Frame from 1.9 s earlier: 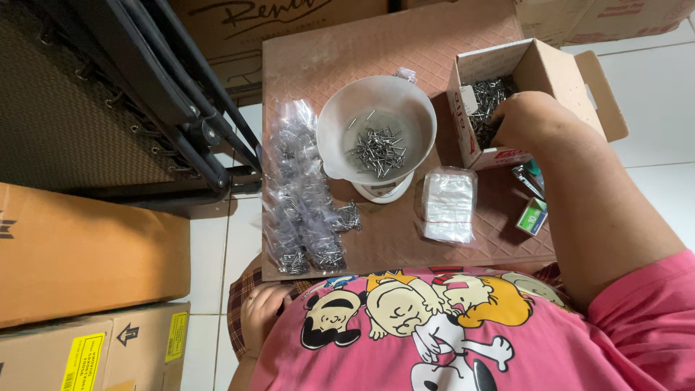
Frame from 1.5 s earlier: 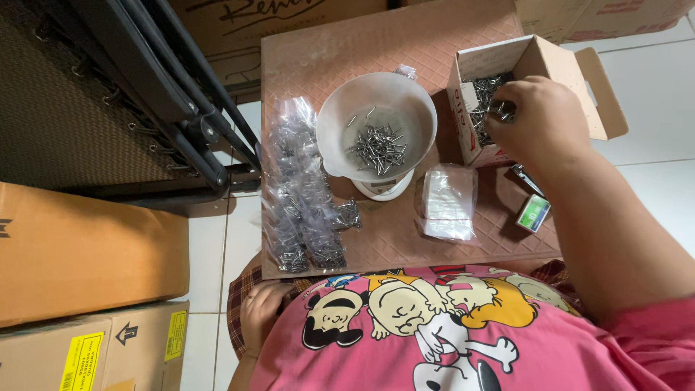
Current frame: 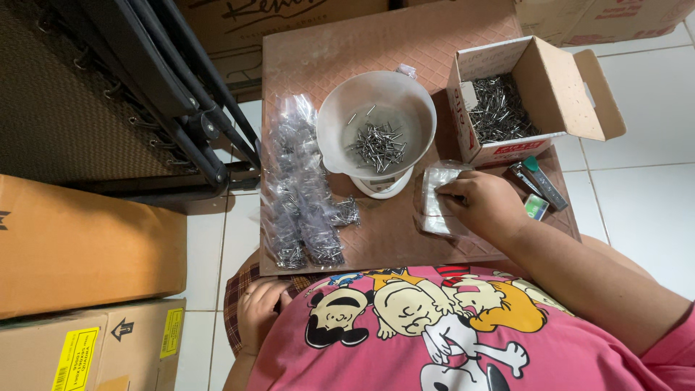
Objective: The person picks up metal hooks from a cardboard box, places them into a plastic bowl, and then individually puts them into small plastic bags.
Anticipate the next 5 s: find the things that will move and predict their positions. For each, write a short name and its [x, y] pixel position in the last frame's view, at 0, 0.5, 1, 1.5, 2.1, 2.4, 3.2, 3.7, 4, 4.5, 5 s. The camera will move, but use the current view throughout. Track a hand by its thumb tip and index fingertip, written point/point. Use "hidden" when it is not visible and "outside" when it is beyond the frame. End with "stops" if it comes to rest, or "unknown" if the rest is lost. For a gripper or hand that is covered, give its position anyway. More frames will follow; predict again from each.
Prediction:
small clear plastic bag: [439, 200] [439, 200] [439, 200] [439, 200] [439, 200] [439, 200] [441, 199] [430, 184] [381, 175] [386, 198] [380, 213]
left hand: [283, 295]/[289, 286] [285, 299]/[290, 290] [283, 298]/[287, 290] [277, 306]/[283, 296] [272, 307]/[277, 298] [269, 307]/[275, 299] [270, 305]/[275, 298] [226, 268]/[235, 262] [367, 205]/[363, 178] [364, 193]/[365, 188] [366, 198]/[364, 196]
right hand: [446, 200]/[438, 191] [446, 202]/[439, 192] [445, 202]/[440, 193] [444, 201]/[437, 191] [446, 201]/[440, 192] [447, 200]/[440, 193] [450, 186]/[447, 182] [451, 161]/[449, 155] [404, 154]/[405, 151] [397, 214]/[396, 202] [392, 214]/[391, 203]

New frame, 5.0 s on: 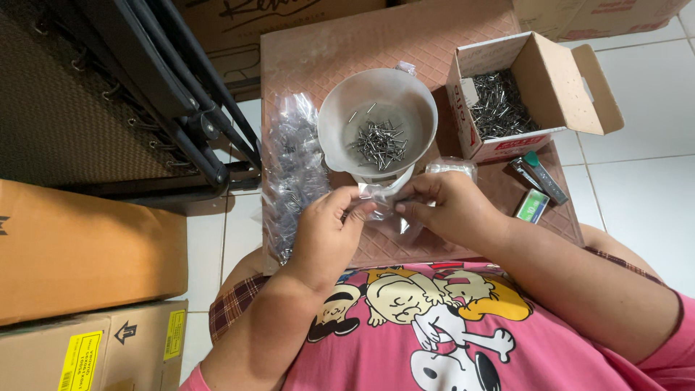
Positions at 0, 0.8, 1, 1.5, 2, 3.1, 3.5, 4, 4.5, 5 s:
small clear plastic bag: [386, 212] [388, 218] [381, 218] [351, 116] [355, 134] [365, 134] [372, 140] [368, 130] [358, 131] [358, 133]
left hand: [371, 197]/[369, 195] [392, 222]/[371, 234] [379, 215]/[380, 221] [324, 127]/[344, 114] [338, 138]/[351, 127] [368, 138]/[370, 122] [376, 142]/[375, 126] [361, 138]/[367, 119] [345, 136]/[354, 118] [348, 141]/[361, 123]
right hand: [396, 212]/[395, 202] [397, 240]/[397, 231] [393, 243]/[386, 237] [377, 137]/[369, 122] [387, 141]/[383, 132] [381, 128]/[378, 113] [376, 126]/[372, 112] [373, 113]/[366, 99] [384, 164]/[383, 140] [391, 138]/[388, 132]

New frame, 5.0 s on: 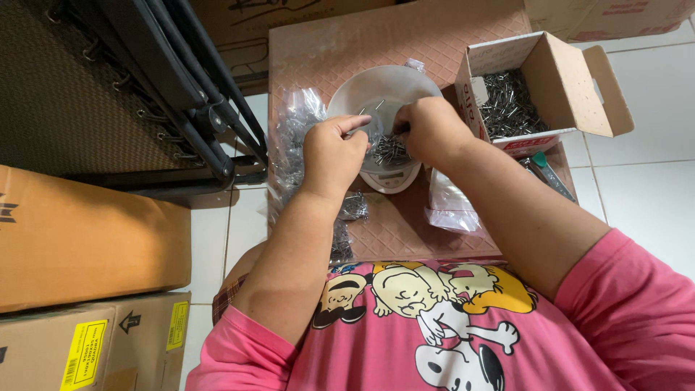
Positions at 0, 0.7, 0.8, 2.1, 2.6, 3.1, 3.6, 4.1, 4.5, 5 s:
left hand: [357, 138]/[371, 120] [366, 137]/[378, 117] [366, 137]/[378, 117] [364, 131]/[362, 107] [366, 137]/[367, 112] [375, 133]/[376, 111] [374, 137]/[372, 115] [362, 130]/[360, 105] [364, 131]/[362, 108] [365, 135]/[364, 112]
right hand: [399, 136]/[397, 130] [384, 120]/[375, 114] [386, 122]/[374, 115] [405, 156]/[401, 145] [400, 122]/[400, 109] [379, 121]/[373, 109] [379, 119]/[370, 111] [392, 163]/[392, 142] [395, 149]/[394, 145] [384, 109]/[382, 100]

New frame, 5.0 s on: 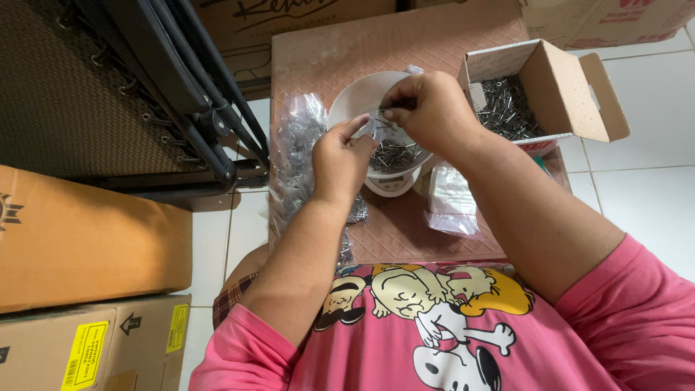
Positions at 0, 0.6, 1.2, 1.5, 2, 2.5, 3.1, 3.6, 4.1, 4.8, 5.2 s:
small clear plastic bag: [375, 128] [372, 131] [360, 123] [361, 125] [366, 128] [376, 131] [374, 134] [366, 125] [366, 127] [374, 131] [374, 134]
left hand: [365, 139]/[365, 116] [369, 137]/[369, 117] [356, 132]/[353, 110] [356, 133]/[353, 109] [361, 135]/[357, 111] [374, 139]/[375, 115] [371, 140]/[372, 118] [360, 136]/[358, 111] [361, 136]/[360, 112] [372, 140]/[376, 117] [373, 141]/[377, 120]
right hand: [384, 114]/[383, 105] [374, 125]/[371, 114] [386, 167]/[384, 139] [392, 159]/[388, 146] [401, 150]/[396, 145] [385, 118]/[377, 112] [375, 126]/[368, 114] [384, 171]/[385, 144] [396, 154]/[389, 149] [387, 122]/[379, 118] [381, 134]/[372, 118]

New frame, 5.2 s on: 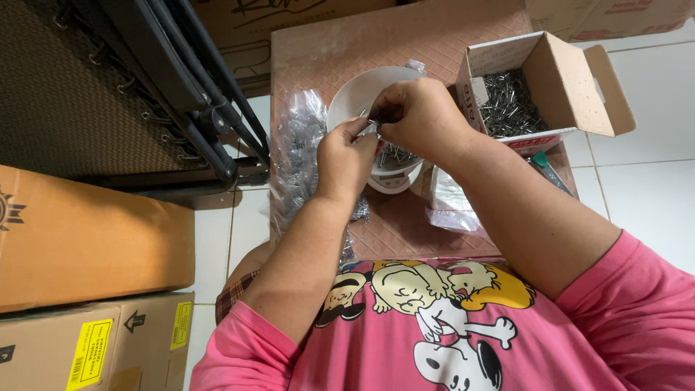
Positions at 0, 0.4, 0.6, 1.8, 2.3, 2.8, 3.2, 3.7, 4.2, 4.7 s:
small clear plastic bag: [372, 130] [373, 132] [375, 127] [374, 129] [374, 128] [372, 130] [350, 111] [345, 111] [368, 122] [373, 130]
left hand: [371, 138]/[375, 117] [372, 137]/[377, 116] [369, 138]/[372, 114] [366, 140]/[370, 113] [371, 138]/[372, 116] [371, 136]/[373, 116] [344, 121]/[342, 94] [337, 120]/[330, 94] [362, 131]/[360, 107] [366, 136]/[367, 112]
right hand: [380, 130]/[371, 114] [384, 129]/[370, 118] [387, 116]/[379, 107] [398, 142]/[398, 130] [381, 118]/[372, 101] [377, 121]/[371, 108] [387, 126]/[379, 119] [364, 151]/[359, 138] [406, 149]/[395, 143] [406, 140]/[401, 135]

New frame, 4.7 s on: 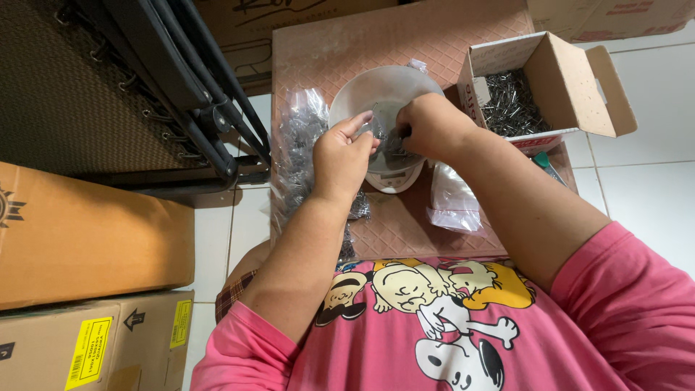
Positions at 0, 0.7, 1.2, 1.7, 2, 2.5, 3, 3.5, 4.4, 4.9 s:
right hand: [407, 140]/[402, 135] [382, 120]/[373, 108] [388, 114]/[378, 105] [412, 147]/[410, 133] [417, 140]/[411, 134] [411, 147]/[407, 144] [405, 132]/[399, 125] [393, 115]/[388, 110] [409, 120]/[399, 114] [413, 146]/[395, 136]

